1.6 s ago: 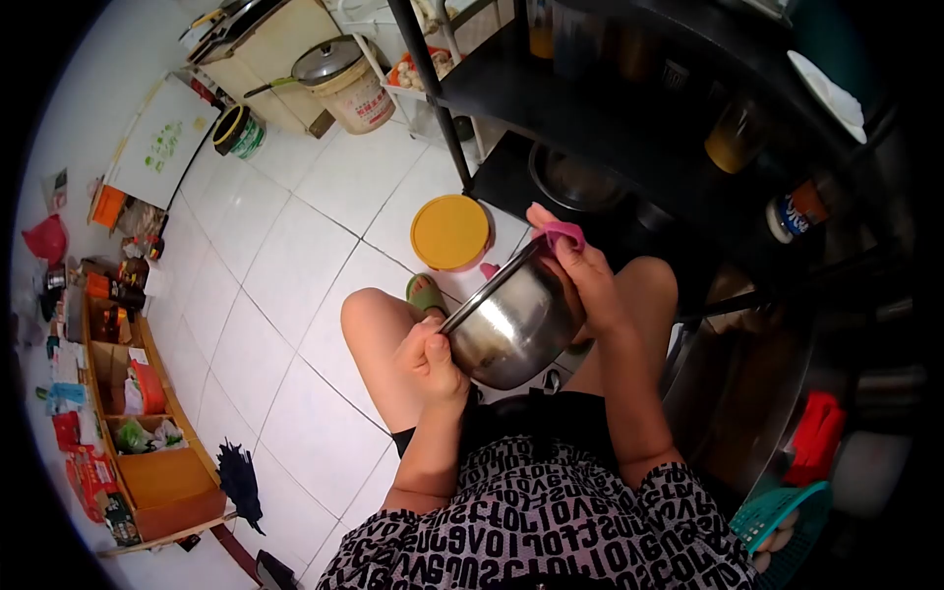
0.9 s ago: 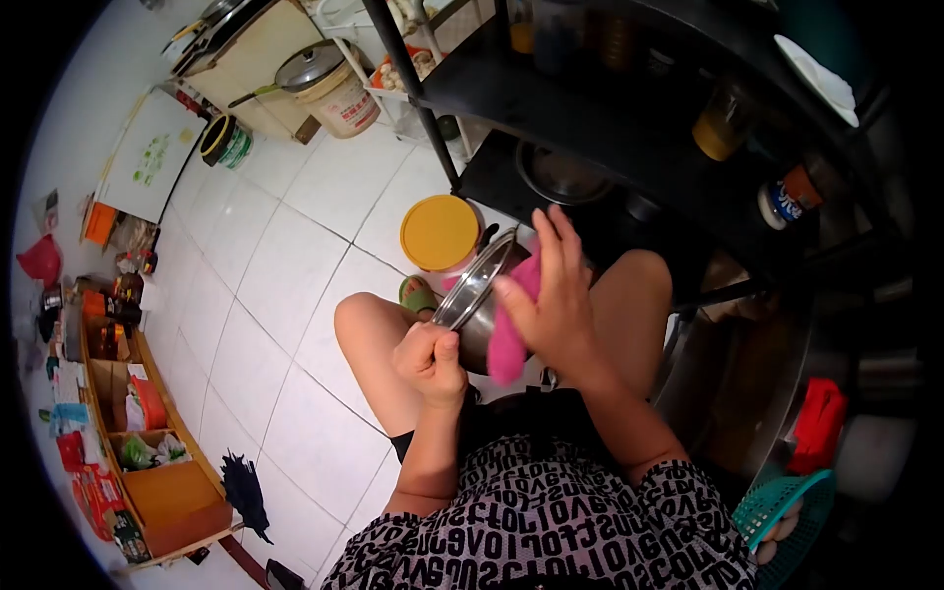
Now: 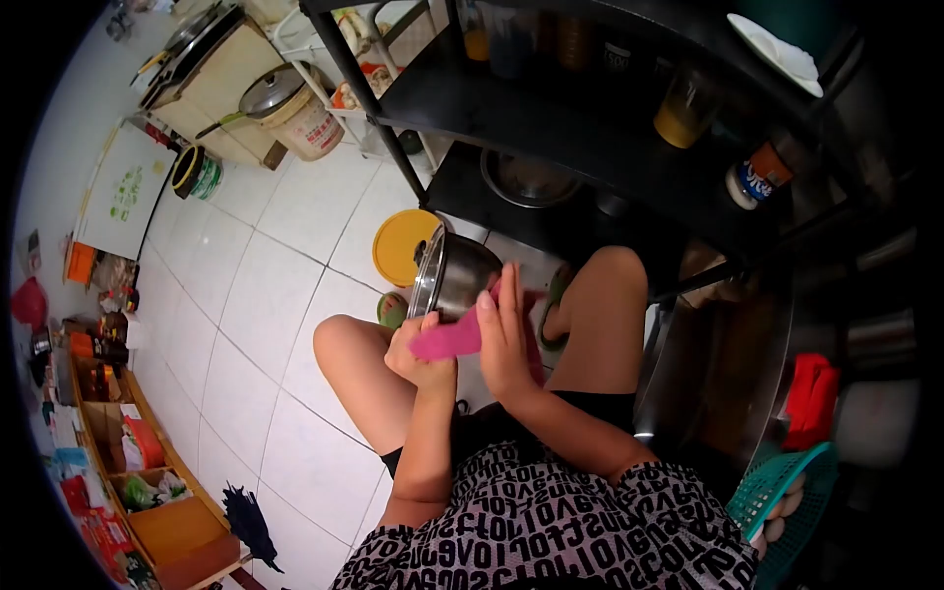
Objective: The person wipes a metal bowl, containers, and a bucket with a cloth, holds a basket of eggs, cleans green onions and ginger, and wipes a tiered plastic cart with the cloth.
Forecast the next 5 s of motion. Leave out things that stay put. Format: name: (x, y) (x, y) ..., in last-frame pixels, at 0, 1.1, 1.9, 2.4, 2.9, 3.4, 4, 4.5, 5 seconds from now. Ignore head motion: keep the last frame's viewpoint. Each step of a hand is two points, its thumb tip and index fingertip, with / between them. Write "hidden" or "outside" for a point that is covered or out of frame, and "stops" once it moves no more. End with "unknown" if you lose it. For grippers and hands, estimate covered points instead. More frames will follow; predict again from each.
steel saucepan with black handle: (457, 276) (444, 301) (444, 303) (443, 290) (440, 289) (468, 262) (482, 280) (466, 267) (498, 285)
pink cleaning cloth: (465, 335) (504, 317) (496, 327) (488, 260) (511, 315) (497, 359) (545, 314) (543, 273) (513, 283)
left hand: (429, 309)/(433, 323) (382, 317)/(410, 306) (385, 314)/(408, 303) (414, 311)/(432, 309) (382, 319)/(402, 306) (488, 307)/(485, 306) (394, 287)/(384, 271) (444, 321)/(427, 331) (468, 332)/(445, 338)
right hand: (483, 297)/(510, 265) (499, 242)/(498, 225) (484, 246)/(472, 244) (421, 305)/(423, 268) (504, 268)/(483, 256) (473, 294)/(523, 262) (529, 269)/(519, 242) (565, 212)/(548, 209) (493, 317)/(499, 302)

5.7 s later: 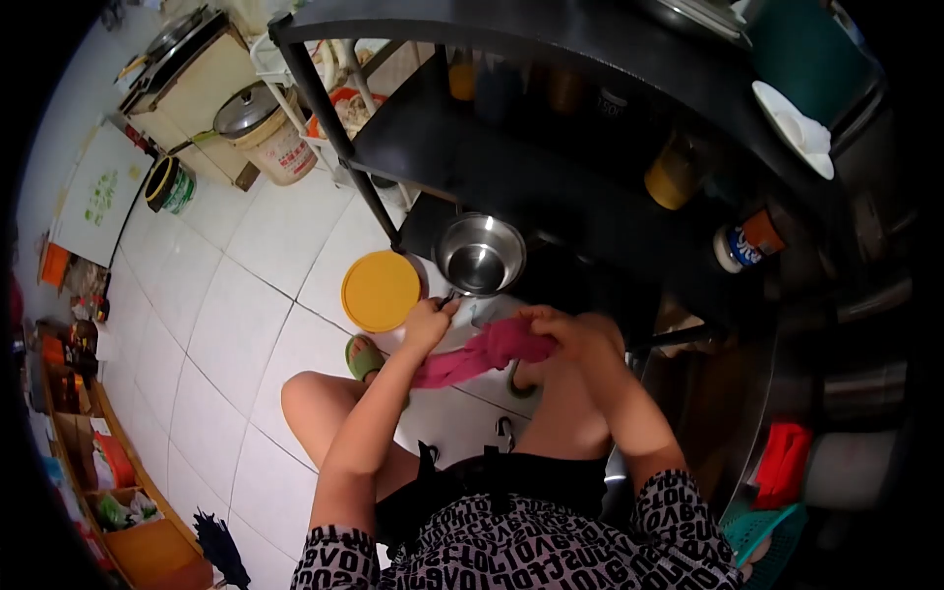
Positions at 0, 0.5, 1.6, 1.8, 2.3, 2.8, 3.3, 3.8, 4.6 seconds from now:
steel saucepan with black handle: (481, 255) hidden (497, 224) stops
pink cleaning cloth: (494, 348) (501, 320) (588, 402) (658, 494) (688, 565) (580, 548) (460, 374) (496, 382) (728, 474)
teal basket of eggs: (764, 541) (764, 541) (764, 541) (764, 541) (726, 569) (688, 517) (616, 304) (637, 322) (779, 463)
left hand: (454, 300)/(446, 316) (504, 246)/(504, 250) (579, 385)/(607, 357) (669, 495)/(704, 475) (716, 573)/(745, 523) (607, 560)/(644, 486) (480, 346)/(506, 281) (508, 340)/(542, 293) (771, 463)/(777, 411)
right hand: (531, 336)/(506, 331) (521, 323)/(493, 312) (630, 532)/(654, 525) outside outside outside/(684, 589) (648, 430)/(692, 378) (657, 429)/(702, 384) (754, 549)/(784, 529)

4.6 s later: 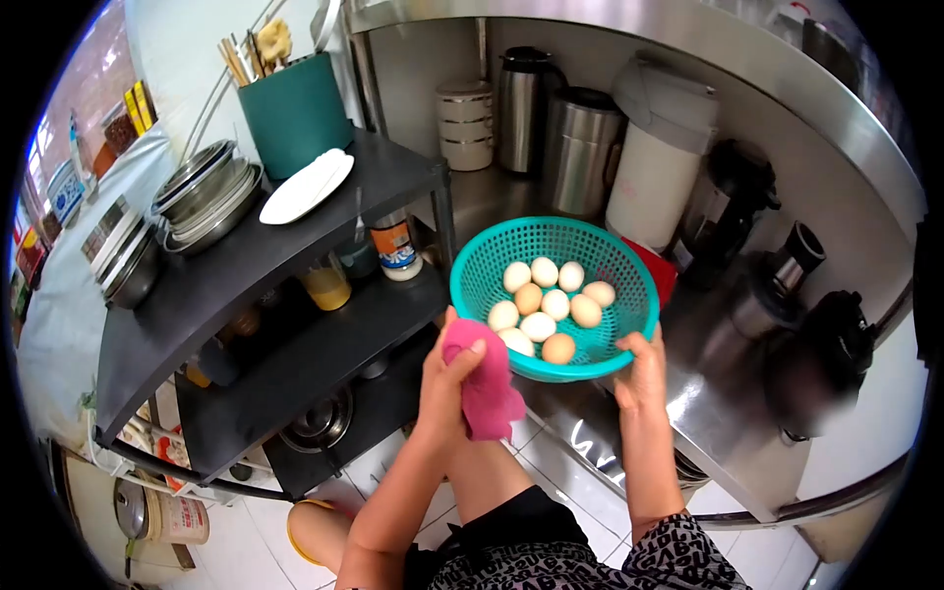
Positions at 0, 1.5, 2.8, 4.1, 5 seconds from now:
pink cleaning cloth: (484, 378) (500, 364) (244, 406) (293, 404) (257, 517)
teal basket of eggs: (555, 299) (554, 248) stops
red plastic box: (653, 270) (652, 324) (651, 335) stops
red bucket with yellow lid: (302, 528) (302, 528) (302, 528) (315, 534) (282, 549)
left hand: (480, 341)/(467, 311) (508, 329)/(498, 307) (326, 549)/(318, 540) (313, 551)/(318, 555) outside
right hand: (622, 343)/(631, 298) (666, 343)/(692, 326) (246, 431)/(235, 407) (305, 414)/(285, 396) (276, 535)/(242, 515)

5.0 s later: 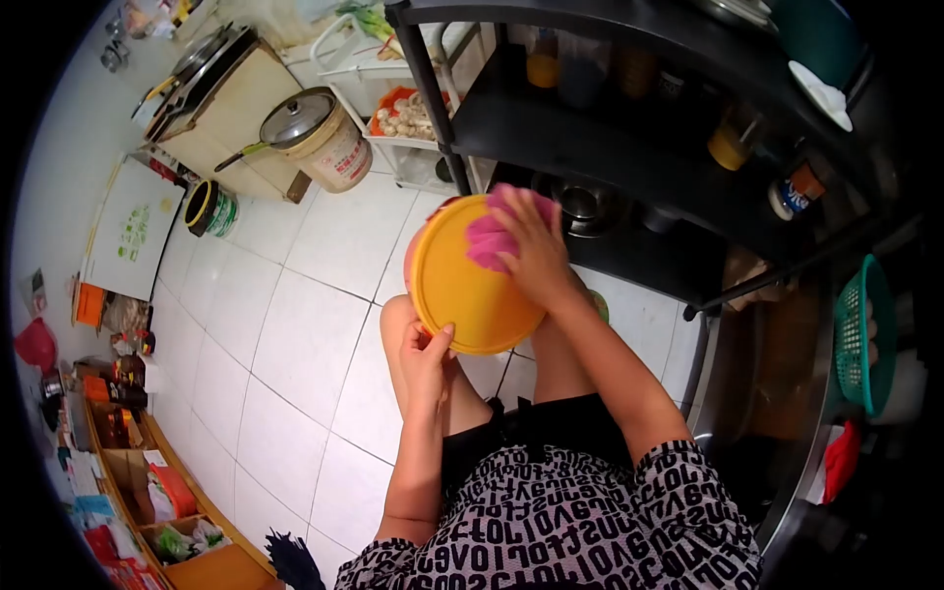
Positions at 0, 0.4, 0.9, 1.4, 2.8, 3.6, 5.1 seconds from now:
pink cleaning cloth: (504, 229) (483, 286) (518, 268) (514, 204) (491, 301) (499, 337) (547, 258)
red bucket with yellow lid: (475, 274) (490, 263) (495, 258) (487, 256) (492, 264) (444, 328) (488, 343)
left hand: (444, 323)/(436, 325) (445, 313)/(447, 306) (470, 311)/(471, 303) (471, 313)/(471, 309) (482, 339)/(473, 330) (365, 349)/(375, 330) (420, 381)/(404, 358)
right hand: (498, 260)/(494, 213) (460, 327)/(452, 285) (507, 303)/(509, 275) (516, 218)/(510, 190) (504, 333)/(488, 296) (507, 346)/(497, 322) (576, 282)/(559, 269)

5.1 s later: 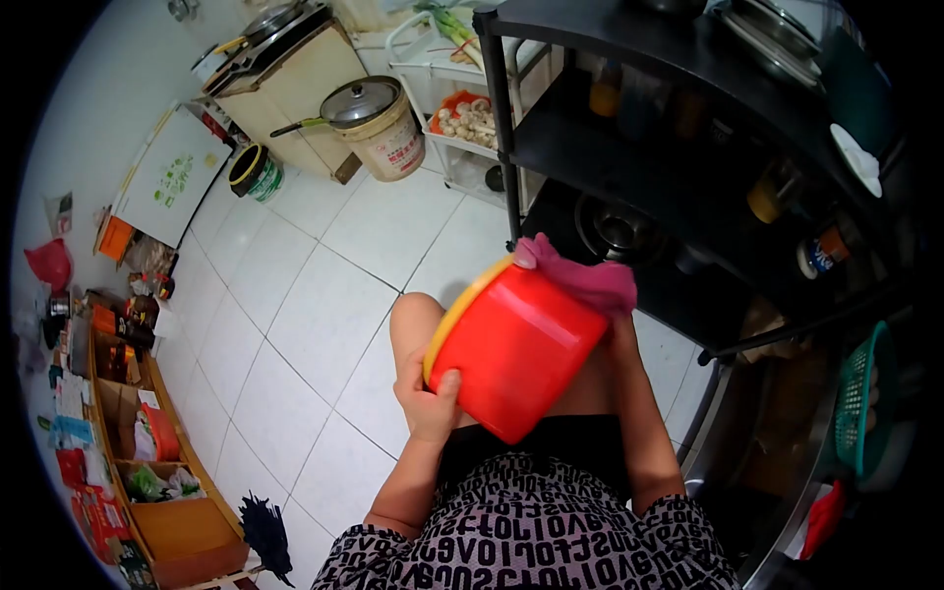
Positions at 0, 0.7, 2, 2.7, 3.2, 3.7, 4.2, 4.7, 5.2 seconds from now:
pink cleaning cloth: (584, 276) (641, 312) (622, 246) (598, 295) (597, 308) (592, 283) (621, 292) (651, 280) (654, 283)
red bucket with yellow lid: (516, 345) (508, 275) (530, 304) (549, 320) (582, 284) (566, 283) (600, 280) (619, 282) (622, 294)
left hand: (450, 365)/(438, 342) (435, 344)/(462, 323) (461, 350)/(462, 335) (523, 366)/(482, 333) (539, 308)/(515, 285) (541, 315)/(512, 280) (565, 317)/(555, 261) (603, 324)/(598, 268) (607, 352)/(616, 297)
right hand: (607, 303)/(593, 288) (637, 254)/(637, 236) (572, 264)/(593, 217) (580, 236)/(571, 242) (515, 320)/(544, 287) (538, 326)/(560, 314) (580, 333)/(600, 298) (623, 287)/(641, 261) (642, 235)/(631, 222)

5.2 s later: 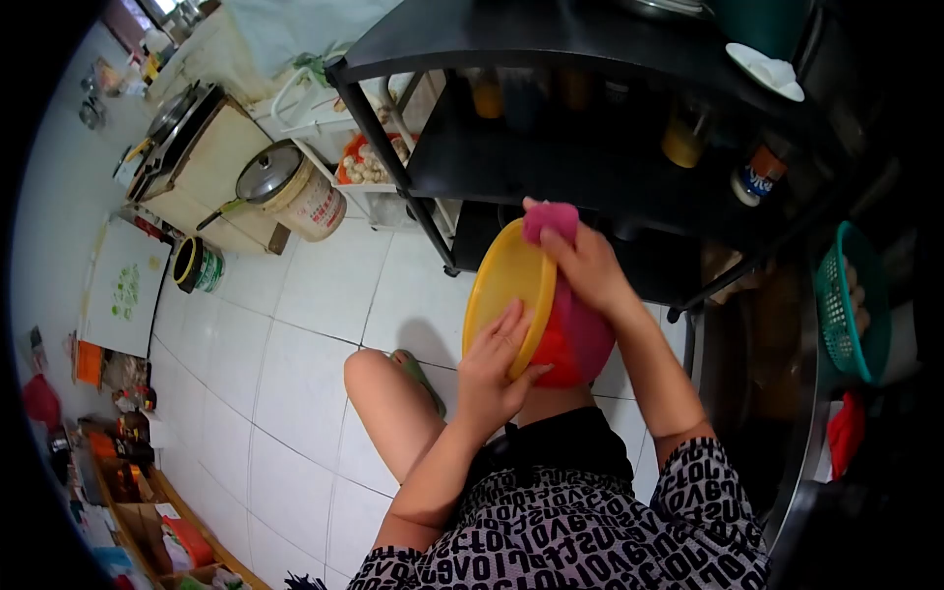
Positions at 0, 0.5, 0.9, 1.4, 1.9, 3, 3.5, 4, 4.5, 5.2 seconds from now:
pink cleaning cloth: (568, 280) (584, 249) (547, 300) (593, 241) (582, 258) (634, 292) (558, 326) (592, 325) (590, 306) (620, 390)
red bucket with yellow lid: (537, 302) (547, 274) (518, 283) (542, 280) (493, 291) (532, 292) (539, 296) (534, 311) (563, 308) (564, 296)
left hand: (541, 362)/(530, 308) (516, 341)/(496, 300) (510, 341)/(494, 329) (528, 331)/(507, 295) (489, 350)/(497, 332) (477, 307)/(469, 285) (480, 328)/(461, 303) (483, 327)/(462, 298) (513, 320)/(494, 285) (490, 312)/(487, 284)
right hand: (538, 238)/(528, 226) (534, 239)/(545, 222) (479, 334)/(490, 293) (571, 202)/(571, 209) (568, 254)/(559, 246) (617, 281)/(624, 277) (515, 360)/(518, 341) (586, 318)/(606, 305) (570, 276)/(569, 254) (630, 343)/(618, 331)

